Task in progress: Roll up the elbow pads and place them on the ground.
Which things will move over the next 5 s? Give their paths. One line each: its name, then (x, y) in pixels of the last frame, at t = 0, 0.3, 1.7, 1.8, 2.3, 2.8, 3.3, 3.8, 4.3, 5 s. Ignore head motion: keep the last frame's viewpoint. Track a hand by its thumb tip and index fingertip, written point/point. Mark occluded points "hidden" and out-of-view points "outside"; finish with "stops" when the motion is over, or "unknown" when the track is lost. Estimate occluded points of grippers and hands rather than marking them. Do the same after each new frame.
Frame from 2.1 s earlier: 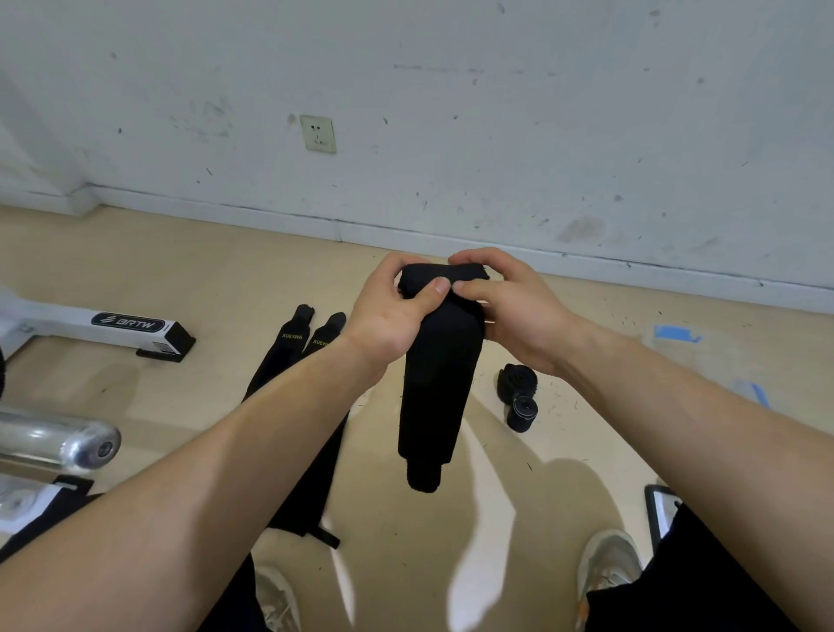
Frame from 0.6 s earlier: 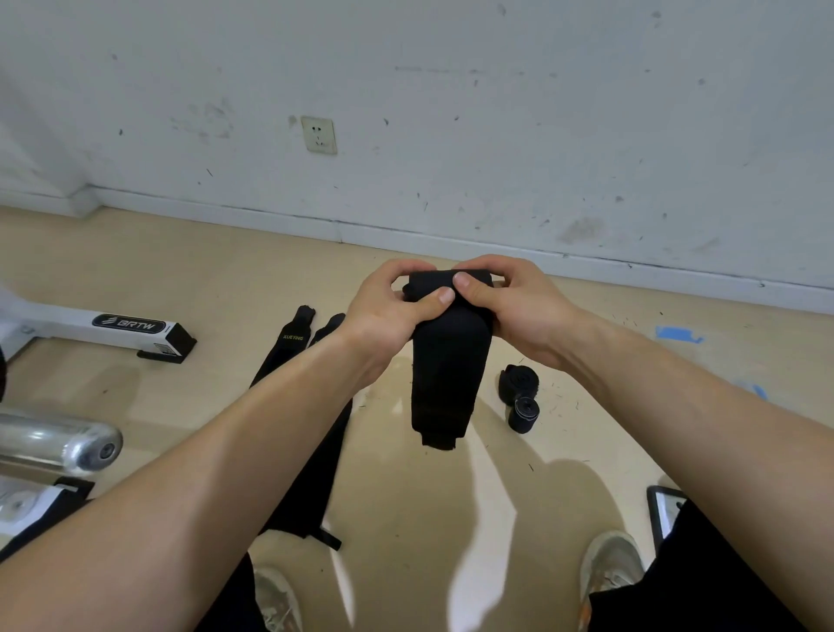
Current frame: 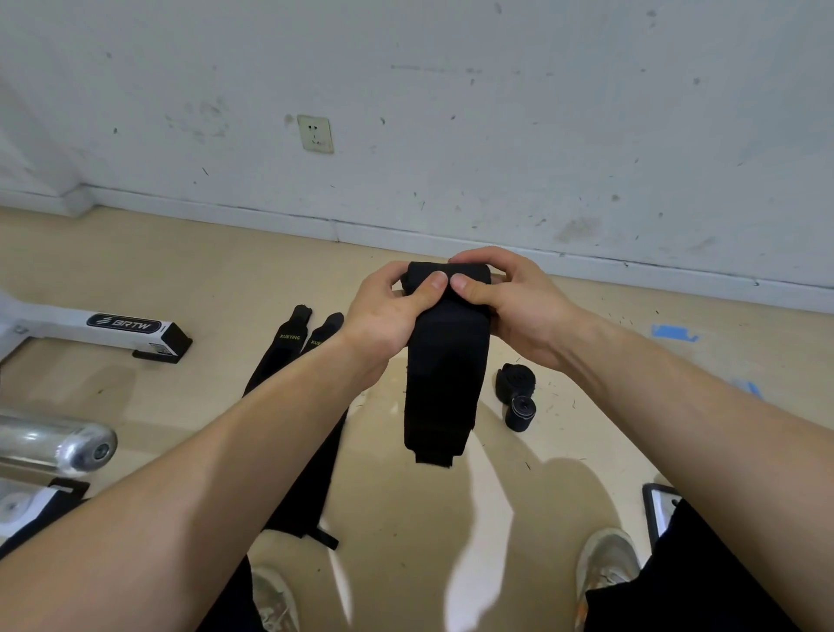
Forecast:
black elbow wrap: (447, 345) (449, 351) (449, 349) (447, 349) (437, 349) (445, 356) (441, 355) (450, 342) (443, 341) (449, 328)
left hand: (443, 275)/(439, 277) (440, 289)/(435, 266) (444, 282)/(440, 287) (444, 286)/(440, 284) (441, 288)/(430, 275) (446, 297)/(425, 284) (443, 286)/(434, 284) (449, 287)/(441, 289) (437, 273)/(438, 278) (441, 275)/(445, 292)

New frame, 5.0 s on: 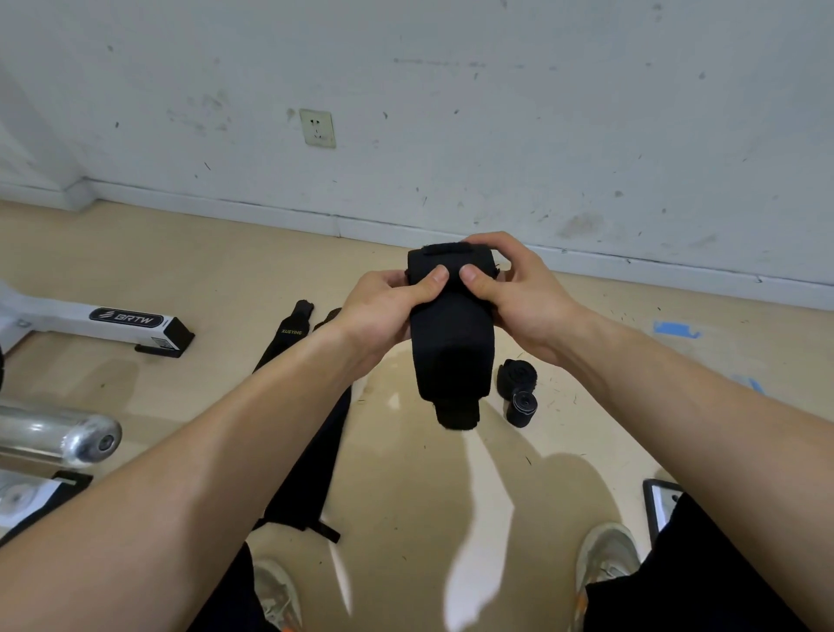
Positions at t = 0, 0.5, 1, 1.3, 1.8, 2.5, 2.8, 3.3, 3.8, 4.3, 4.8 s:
black elbow wrap: (452, 322) (437, 311) (436, 326) (436, 308) (450, 319) (431, 308) (425, 310) (436, 310) (447, 323) (443, 320) (410, 289)
left hand: (444, 269)/(448, 286) (427, 256)/(422, 257) (413, 259)/(402, 252) (422, 271)/(408, 244) (444, 298)/(437, 253) (421, 257)/(432, 264) (409, 257)/(402, 252) (436, 280)/(407, 252) (457, 311)/(439, 272) (440, 278)/(442, 281) (392, 246)/(401, 250)
right hand: (459, 271)/(458, 244) (444, 292)/(451, 274) (433, 312)/(429, 294) (440, 307)/(429, 300) (452, 264)/(442, 301) (424, 316)/(433, 306) (432, 318)/(429, 309) (440, 307)/(430, 313) (447, 255)/(428, 295) (443, 273)/(433, 306) (427, 326)/(435, 329)

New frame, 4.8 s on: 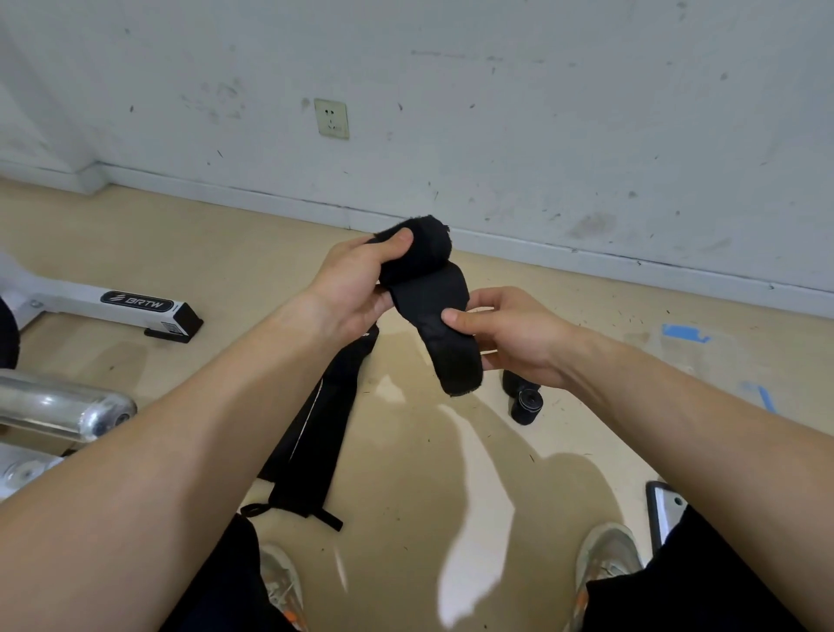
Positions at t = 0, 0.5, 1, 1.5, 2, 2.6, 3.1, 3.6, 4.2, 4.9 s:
black elbow wrap: (426, 280) (428, 277) (436, 291) (433, 287) (427, 285) (421, 276) (417, 273) (426, 278) (448, 305) (467, 315)
left hand: (410, 237)/(417, 241) (428, 255)/(411, 242) (434, 279)/(428, 257) (419, 262)/(434, 254) (419, 261)/(420, 275) (403, 252)/(405, 259) (407, 250)/(402, 246) (419, 263)/(415, 249) (446, 287)/(448, 271) (463, 298)/(464, 279)
right hand: (442, 318)/(449, 321) (450, 289)/(450, 285) (463, 288)/(451, 283) (466, 288)/(457, 281) (469, 303)/(452, 295) (455, 302)/(467, 294) (457, 307)/(468, 313) (472, 278)/(470, 267) (493, 289)/(464, 260) (471, 277)/(469, 277)

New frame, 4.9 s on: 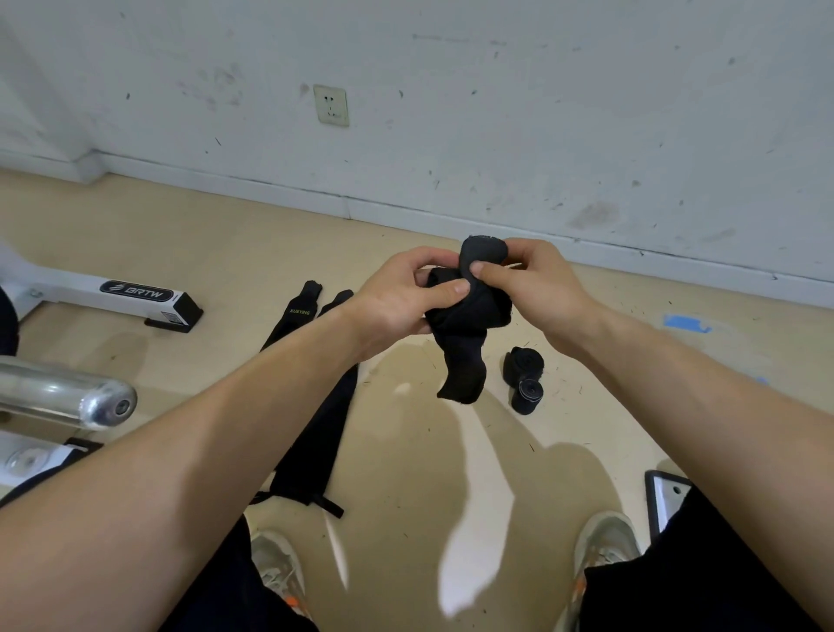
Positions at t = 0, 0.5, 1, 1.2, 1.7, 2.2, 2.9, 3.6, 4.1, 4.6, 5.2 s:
black elbow wrap: (468, 302) (479, 317) (451, 288) (449, 286) (424, 270) (422, 280) (460, 266) (458, 285) (447, 288) (431, 301) (445, 376)
left hand: (464, 285)/(465, 266) (480, 308)/(485, 268) (432, 258)/(454, 259) (427, 252)/(446, 265) (419, 240)/(422, 252) (418, 267)/(423, 264) (475, 262)/(460, 240) (475, 285)/(470, 258) (435, 255)/(441, 258) (417, 267)/(431, 266) (432, 338)/(441, 350)
right hand: (472, 264)/(469, 264) (475, 279)/(472, 271) (457, 275)/(450, 249) (453, 298)/(448, 256) (492, 273)/(471, 244) (443, 288)/(446, 281) (471, 244)/(482, 243) (472, 253)/(460, 268) (458, 252)/(444, 274) (441, 273)/(429, 287) (437, 359)/(436, 351)

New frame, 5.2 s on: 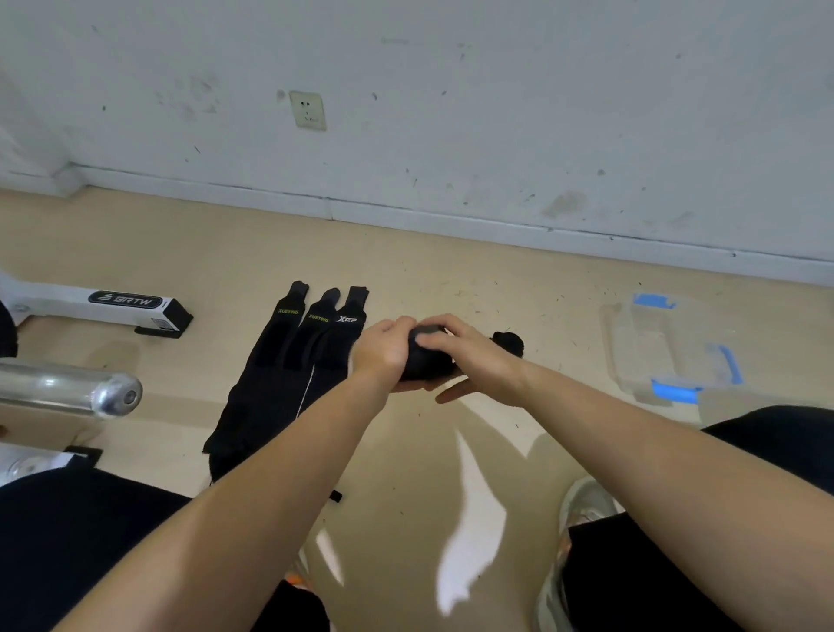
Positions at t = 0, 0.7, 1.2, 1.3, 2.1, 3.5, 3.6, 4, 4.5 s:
black elbow wrap: (426, 354) (451, 370) (463, 358) (465, 355) (473, 350) stops
black elbow wrap with white XTEP logo: (326, 378) (326, 378) (326, 378) (326, 378) (326, 378) (350, 388) (353, 385) (368, 360) (408, 342)
left hand: (412, 321)/(421, 332) (437, 352)/(437, 358) (446, 363)/(450, 356) (449, 360)/(452, 352) (395, 391)/(399, 392) (340, 439)/(335, 456) (346, 429)/(345, 447) (376, 388)/(370, 381) (395, 279)/(392, 268)
right hand: (418, 338)/(417, 332) (443, 382)/(458, 366) (448, 362)/(469, 355) (452, 360)/(471, 353) (431, 390)/(443, 382) (372, 448)/(367, 441) (376, 435)/(372, 428) (396, 374)/(404, 367) (440, 274)/(422, 271)

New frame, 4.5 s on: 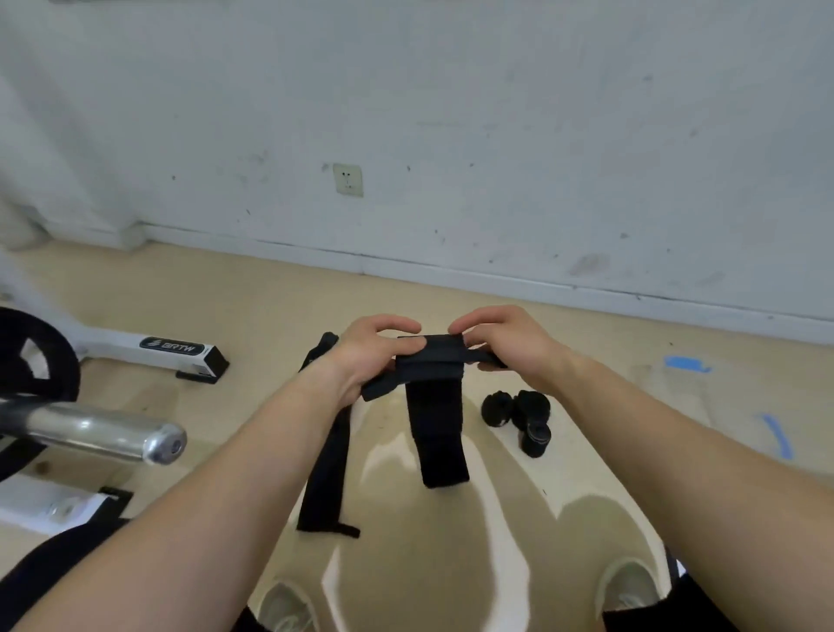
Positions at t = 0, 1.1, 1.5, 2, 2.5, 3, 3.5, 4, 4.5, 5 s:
black elbow wrap with white XTEP logo: (434, 401) (464, 349) (439, 370) (463, 354) (455, 374) (472, 366) (478, 372) (460, 372) (453, 372) (450, 376)
left hand: (425, 343)/(422, 331) (441, 257)/(441, 252) (428, 253)/(426, 264) (432, 276)/(436, 277) (435, 277)/(434, 275) (446, 294)/(432, 283) (396, 307)/(434, 293) (422, 288)/(424, 286) (439, 285)/(437, 275) (439, 282)/(433, 281)
right hand: (467, 339)/(450, 336) (462, 273)/(454, 269) (452, 271)/(448, 280) (466, 262)/(462, 290) (453, 274)/(450, 281) (458, 281)/(462, 295) (467, 280)/(474, 296) (455, 281)/(456, 295) (456, 278)/(454, 287) (466, 274)/(464, 272)

